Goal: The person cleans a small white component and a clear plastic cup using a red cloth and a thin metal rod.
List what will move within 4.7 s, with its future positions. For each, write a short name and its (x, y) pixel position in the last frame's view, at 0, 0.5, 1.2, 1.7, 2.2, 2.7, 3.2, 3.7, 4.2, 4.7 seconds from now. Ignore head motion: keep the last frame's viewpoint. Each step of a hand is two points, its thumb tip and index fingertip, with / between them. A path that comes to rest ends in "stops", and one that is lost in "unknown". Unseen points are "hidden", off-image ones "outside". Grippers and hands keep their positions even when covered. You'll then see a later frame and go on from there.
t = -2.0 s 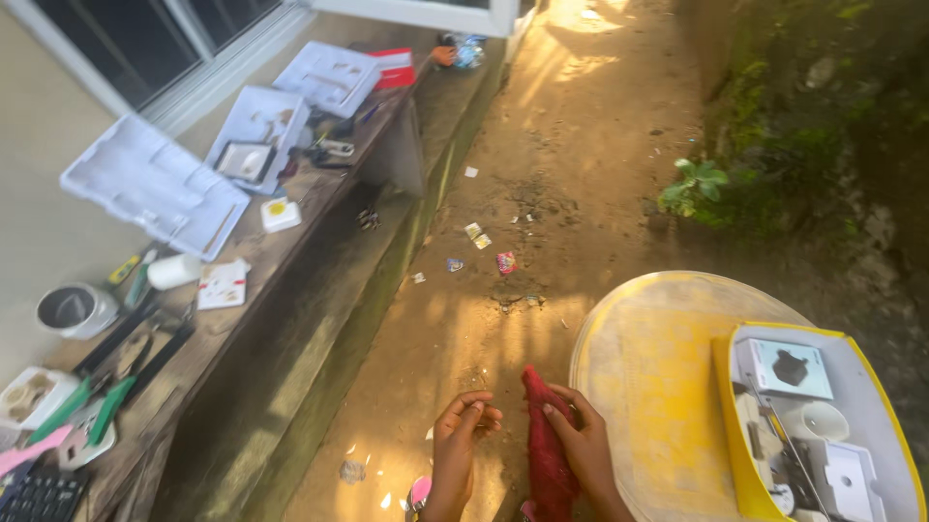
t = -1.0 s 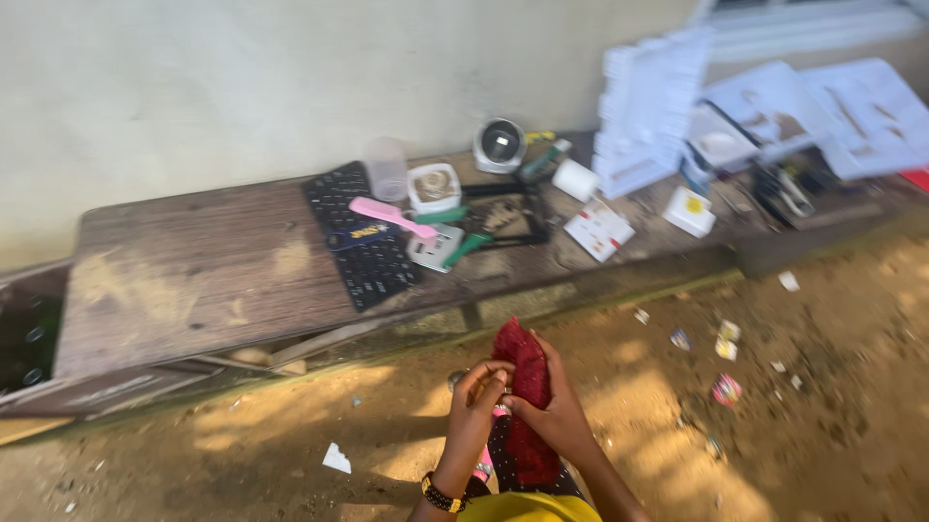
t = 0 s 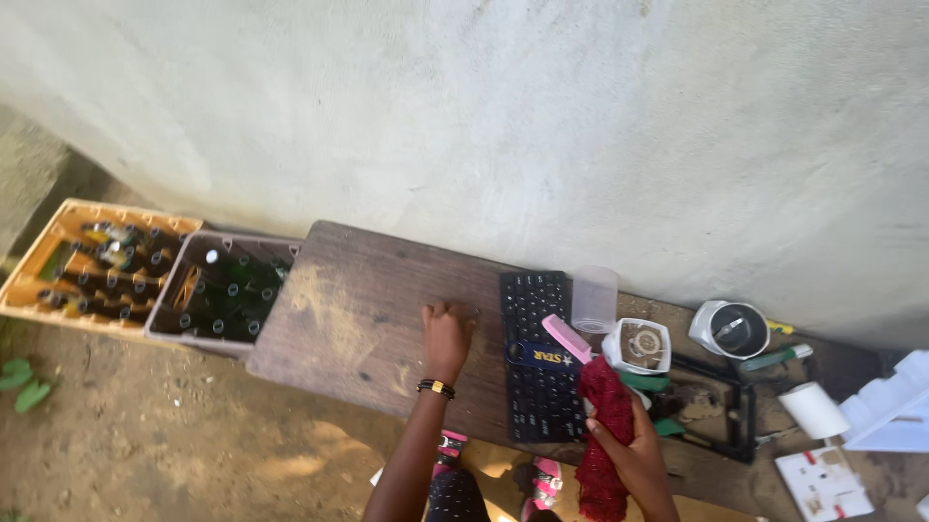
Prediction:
red cloth: (605, 435) (530, 402) (513, 396) (518, 413) (550, 412) (546, 442) (581, 429) (567, 445) (548, 430) (537, 434)
small metal nail: hidden (477, 307) hidden hidden (534, 378) (527, 377) (520, 384) (523, 390) hidden hidden
left hand: (470, 323)/(465, 307) (473, 309)/(471, 305) (506, 373)/(516, 373) (516, 377)/(525, 381) (521, 381)/(529, 379) (517, 375)/(529, 369) (511, 381)/(521, 368) (517, 392)/(524, 383) (528, 401)/(539, 390) (521, 390)/(531, 373)
right hand: (590, 421)/(606, 383) (520, 385)/(546, 353) (509, 370)/(518, 345) (519, 381)/(535, 355) (574, 380)/(574, 374) (562, 407)/(574, 400) (595, 402)/(618, 402) (612, 415)/(607, 390) (556, 422)/(592, 383) (534, 408)/(562, 372)

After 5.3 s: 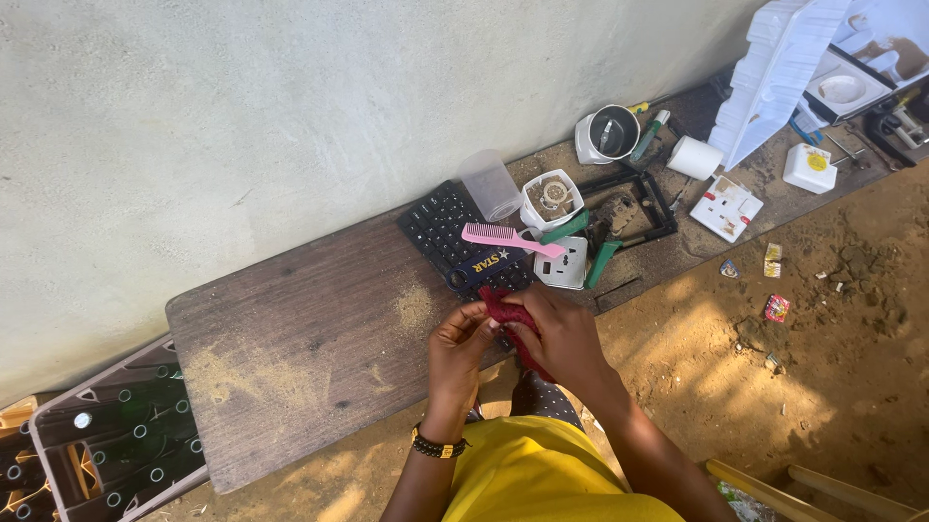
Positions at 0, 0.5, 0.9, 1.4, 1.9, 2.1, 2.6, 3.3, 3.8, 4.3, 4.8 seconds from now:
red cloth: (515, 325) (524, 357) (559, 337) (567, 346) (729, 458) outside outside outside outside outside outside
small metal nail: hidden hidden (485, 315) (571, 359) (671, 410) (756, 484) outside outside outside outside hidden
left hand: (496, 324)/(493, 307) (488, 331)/(483, 323) (477, 325)/(477, 308) (539, 339)/(544, 326) (660, 420)/(665, 403) (751, 513)/(752, 499) outside outside outside outside outside
right hand: (512, 323)/(511, 302) (505, 334)/(497, 314) (549, 314)/(546, 281) (571, 345)/(572, 321) (738, 437)/(751, 414) outside/(778, 501) outside outside outside outside outside

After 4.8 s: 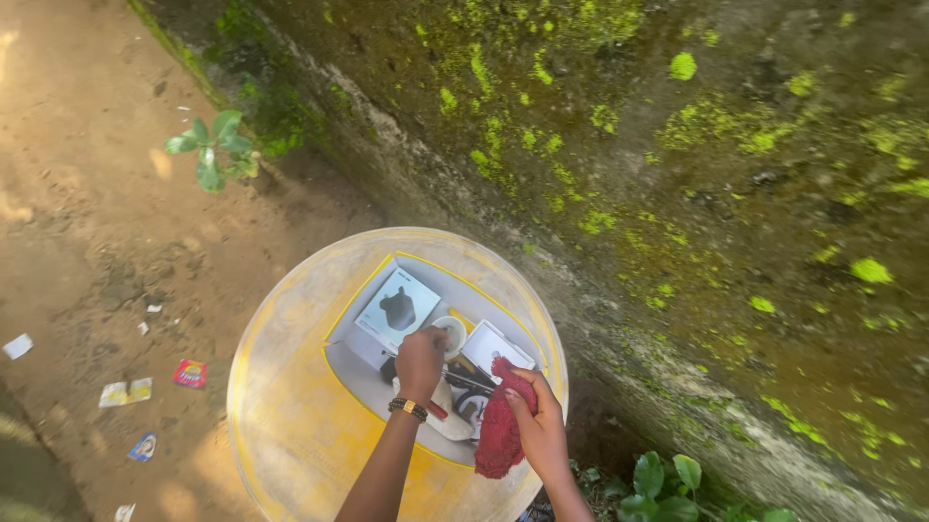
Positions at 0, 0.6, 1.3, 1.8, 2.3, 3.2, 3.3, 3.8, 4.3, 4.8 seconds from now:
red cloth: (501, 423) (496, 404) outside outside outside outside outside outside outside outside
left hand: (443, 340)/(445, 334) (434, 385)/(446, 387) outside outside outside outside outside outside outside outside
right hand: (508, 391)/(510, 375) (491, 381)/(489, 362) outside outside outside outside outside outside outside outside

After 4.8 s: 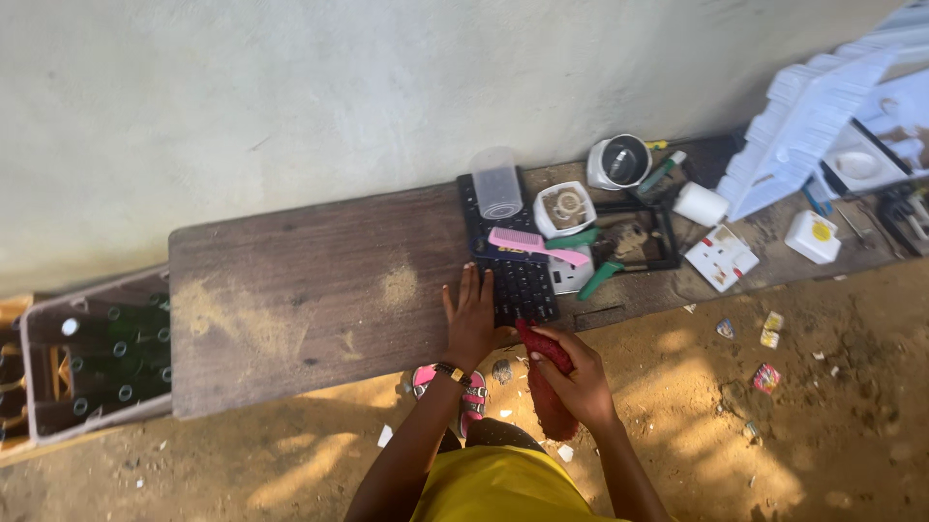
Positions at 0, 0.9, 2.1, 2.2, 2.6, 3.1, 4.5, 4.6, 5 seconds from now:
red cloth: (549, 381) (524, 364) (461, 317) (461, 314) (518, 324) (437, 295) (499, 347) (484, 353) (523, 347)
clear plastic cup: (496, 184) (476, 186) (472, 276) (476, 286) (490, 328) hidden (477, 304) (463, 303) (471, 315)
left hand: (517, 335)/(485, 272) (495, 194)/(466, 183) (443, 282)/(469, 283) (445, 288)/(468, 287) (466, 288)/(493, 306) (411, 272)/(448, 278) (426, 290)/(435, 288) (429, 300)/(447, 293) (462, 310)/(463, 295)
right hand: (536, 358)/(537, 328) (517, 336)/(520, 306) (430, 327)/(439, 287) (438, 319)/(444, 281) (518, 276)/(521, 256) (433, 320)/(452, 277) (488, 341)/(502, 316) (476, 350)/(490, 323) (470, 365)/(470, 340)

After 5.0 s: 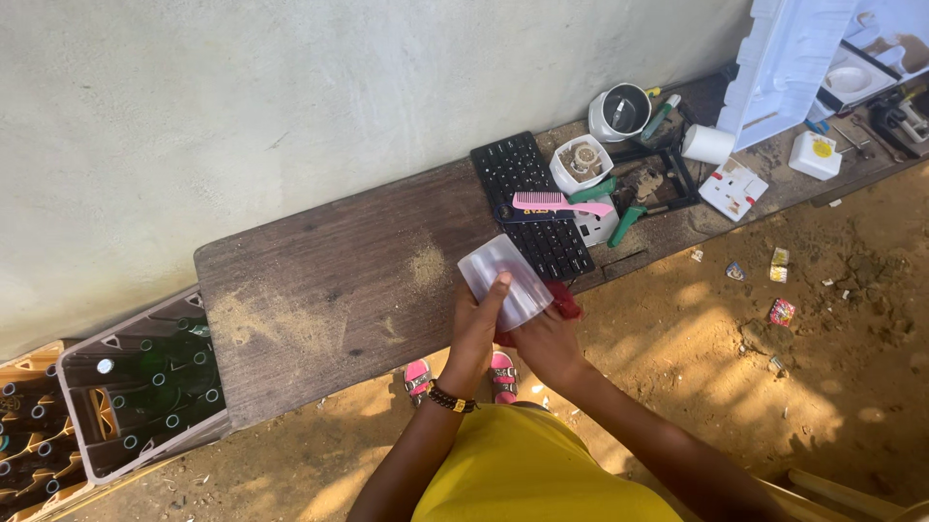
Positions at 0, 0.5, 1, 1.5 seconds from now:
red cloth: (557, 304) (512, 377) (562, 272) (498, 299)
clear plastic cup: (504, 283) (498, 289) (475, 290) (464, 284)
left hand: (499, 275)/(491, 266) (482, 289)/(476, 253) (453, 278)/(446, 269) (474, 290)/(435, 264)
right hand: (510, 333)/(505, 309) (520, 355)/(519, 321) (545, 317)/(505, 283) (505, 316)/(513, 267)

